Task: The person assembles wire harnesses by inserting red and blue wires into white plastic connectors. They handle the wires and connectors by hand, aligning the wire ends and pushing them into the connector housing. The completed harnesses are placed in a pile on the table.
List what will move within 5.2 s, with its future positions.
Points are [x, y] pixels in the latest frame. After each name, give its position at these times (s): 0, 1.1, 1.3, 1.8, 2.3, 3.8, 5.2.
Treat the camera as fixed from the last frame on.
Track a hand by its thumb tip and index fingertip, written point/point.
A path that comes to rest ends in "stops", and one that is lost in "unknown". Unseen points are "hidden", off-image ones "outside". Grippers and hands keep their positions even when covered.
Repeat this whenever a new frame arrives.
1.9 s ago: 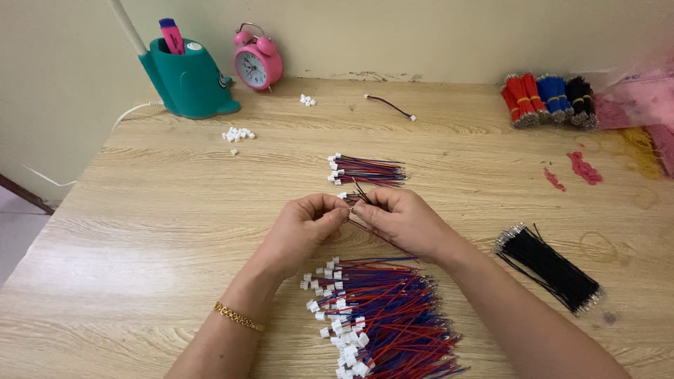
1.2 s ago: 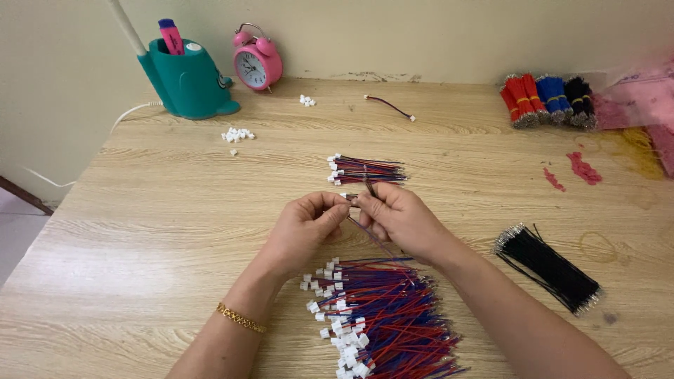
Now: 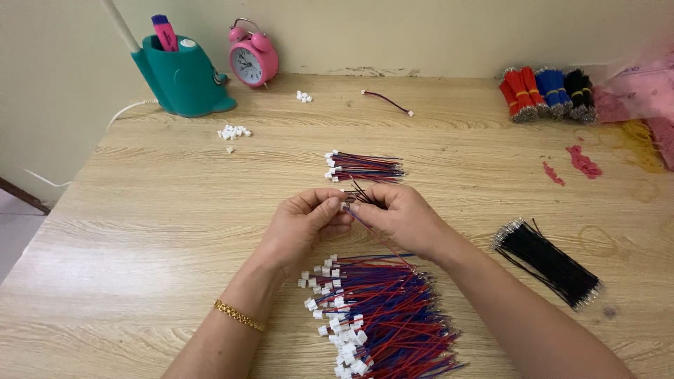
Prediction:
small bunch of black wires: [364, 197] [370, 201] [372, 200] [376, 199] [410, 154] [368, 208] [372, 212]
red and blue wire harness with white connector: [369, 227] [367, 236] [369, 235] [373, 234] [372, 211] hidden hidden
red and blue wire harness with white connector: hidden hidden hidden hidden hidden [369, 236] [362, 224]
left hand: [337, 199]/[344, 196] [346, 205]/[345, 198] [345, 202]/[345, 196] [351, 202]/[350, 195] [338, 198]/[336, 188] [352, 219]/[350, 214] [345, 208]/[347, 200]
right hand: [355, 206]/[354, 211] [356, 211]/[360, 217] [357, 204]/[353, 209] [360, 204]/[358, 211] [398, 158]/[395, 171] [358, 219]/[359, 224] [356, 217]/[361, 221]

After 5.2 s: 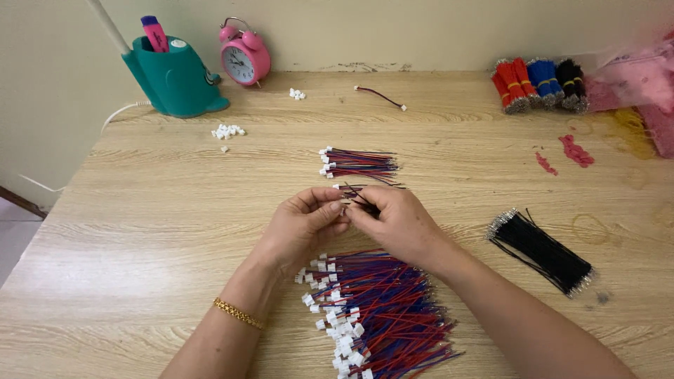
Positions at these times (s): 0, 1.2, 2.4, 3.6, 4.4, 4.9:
small bunch of black wires: [365, 206] [363, 217] [362, 198] [367, 203] [360, 226] [366, 213]
red and blue wire harness with white connector: [356, 218] [367, 192] hidden hidden hidden hidden
red and blue wire harness with white connector: hidden [352, 234] [354, 212] [354, 212] [365, 203] hidden
red and blue wire harness with white connector: hidden hidden [364, 248] [364, 248] [354, 253] [355, 220]
left hand: [339, 203]/[341, 195] [327, 225]/[337, 211] [343, 208]/[346, 203] [340, 208]/[343, 202] [336, 211]/[337, 201] [344, 218]/[346, 212]
right hand: [350, 212]/[355, 216] [355, 237]/[367, 236] [355, 207]/[354, 208] [352, 212]/[355, 214] [365, 252]/[364, 243] [362, 223]/[368, 220]

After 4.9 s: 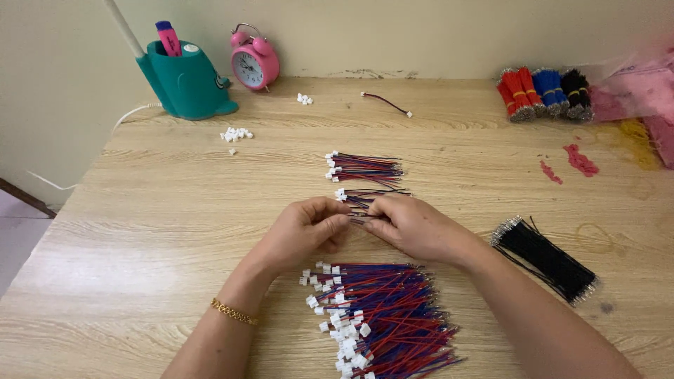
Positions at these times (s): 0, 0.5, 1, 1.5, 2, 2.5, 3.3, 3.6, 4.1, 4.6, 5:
small bunch of black wires: [371, 216] [366, 208] [365, 207] [381, 206] [378, 210] [378, 213] [361, 237] [355, 246] [367, 229] [367, 226] [370, 217]
red and blue wire harness with white connector: [360, 222] [361, 220] [359, 218] [362, 217] [360, 216] [361, 219] [362, 215] [374, 207] hidden hidden hidden
left hand: [349, 220]/[350, 215] [350, 214]/[353, 211] [346, 212]/[349, 213] [342, 209]/[347, 201] [343, 215]/[350, 207] [347, 216]/[355, 211] [345, 213]/[352, 206] [344, 212]/[348, 201] [348, 217]/[354, 225] [347, 229]/[351, 218] [349, 229]/[354, 211]
right hand: [367, 226]/[373, 222] [365, 211]/[364, 218] [363, 209]/[359, 213] [366, 212]/[366, 210] [363, 217]/[366, 216] [360, 218]/[364, 222] [367, 203]/[365, 208] [348, 258]/[355, 254] [367, 245]/[379, 246] [364, 235]/[366, 243] [370, 227]/[375, 237]

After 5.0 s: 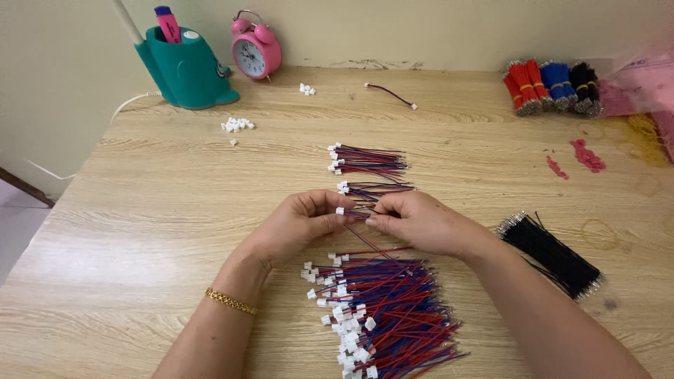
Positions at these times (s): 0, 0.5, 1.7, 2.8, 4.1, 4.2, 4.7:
left hand: [352, 223]/[357, 205] [339, 204]/[350, 203] [345, 205]/[351, 203] [343, 208]/[349, 202] [345, 206]/[349, 198] [346, 207]/[350, 200] [342, 201]/[344, 192]
right hand: [374, 221]/[378, 231] [368, 202]/[364, 215] [367, 209]/[365, 211] [364, 212]/[365, 212] [360, 211]/[362, 211] [359, 210]/[361, 211] [364, 200]/[361, 199]

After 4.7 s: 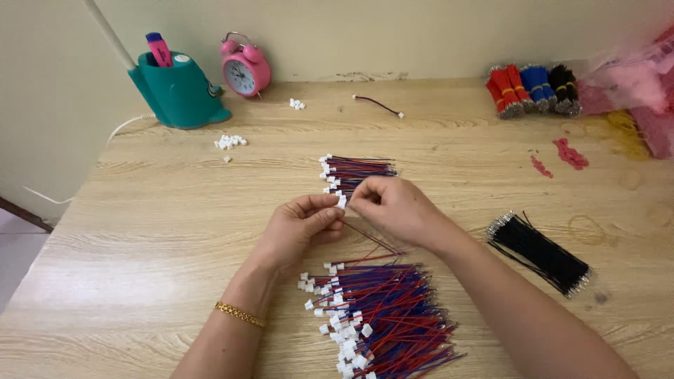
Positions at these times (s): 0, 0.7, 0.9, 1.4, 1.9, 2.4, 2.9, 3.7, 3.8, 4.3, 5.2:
thick bunch of black wires: hidden hidden hidden [534, 238] [539, 245] [550, 246] [546, 237] [542, 232] [541, 230] [543, 231] [530, 220]
left hand: [335, 211]/[336, 202] [338, 226]/[345, 222] [339, 225]/[345, 220] [339, 246]/[346, 242] [514, 311]/[526, 251] [537, 322]/[526, 250] [544, 323]/[529, 249] [548, 324]/[531, 251] [551, 323]/[533, 252] [550, 319]/[534, 252] [539, 238]/[491, 185]
right hand: [356, 209]/[352, 208] [352, 191]/[352, 192] [418, 198]/[415, 200] [524, 241]/[534, 232] [527, 257]/[539, 254] [539, 246]/[561, 262] [555, 241]/[556, 250] [549, 241]/[539, 242] [548, 239]/[537, 238] [539, 243]/[543, 243] [517, 221]/[518, 245]

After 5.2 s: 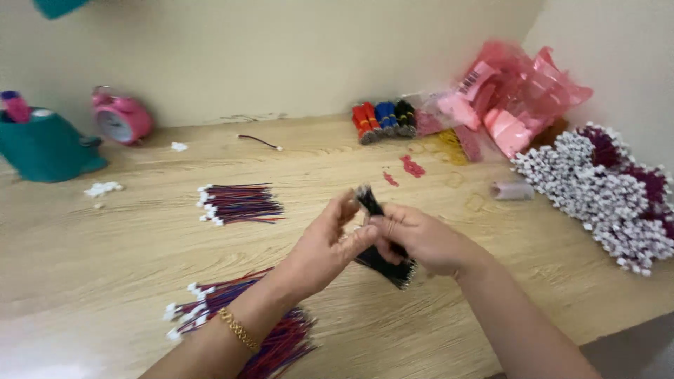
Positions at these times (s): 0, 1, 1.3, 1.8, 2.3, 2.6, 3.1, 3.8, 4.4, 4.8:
thick bunch of black wires: [379, 216] [258, 228] [254, 234] [242, 214] [251, 208] [250, 226] [254, 248] [251, 222] stops
red and blue wire harness with white connector: hidden hidden hidden hidden hidden [232, 274] [240, 277] [234, 240] stops
left hand: [379, 230]/[351, 189] [272, 378]/[211, 279] [269, 355]/[217, 276] [196, 273]/[194, 240] [222, 221]/[230, 225] [218, 248]/[221, 228] [223, 280]/[223, 272] [222, 241]/[229, 231] stops
right hand: [368, 218]/[373, 238] [244, 230]/[251, 235] [239, 241]/[250, 245] [222, 226]/[246, 230] [229, 220]/[228, 216] [237, 238]/[239, 239] [244, 258]/[254, 258] [236, 233]/[240, 236] stops

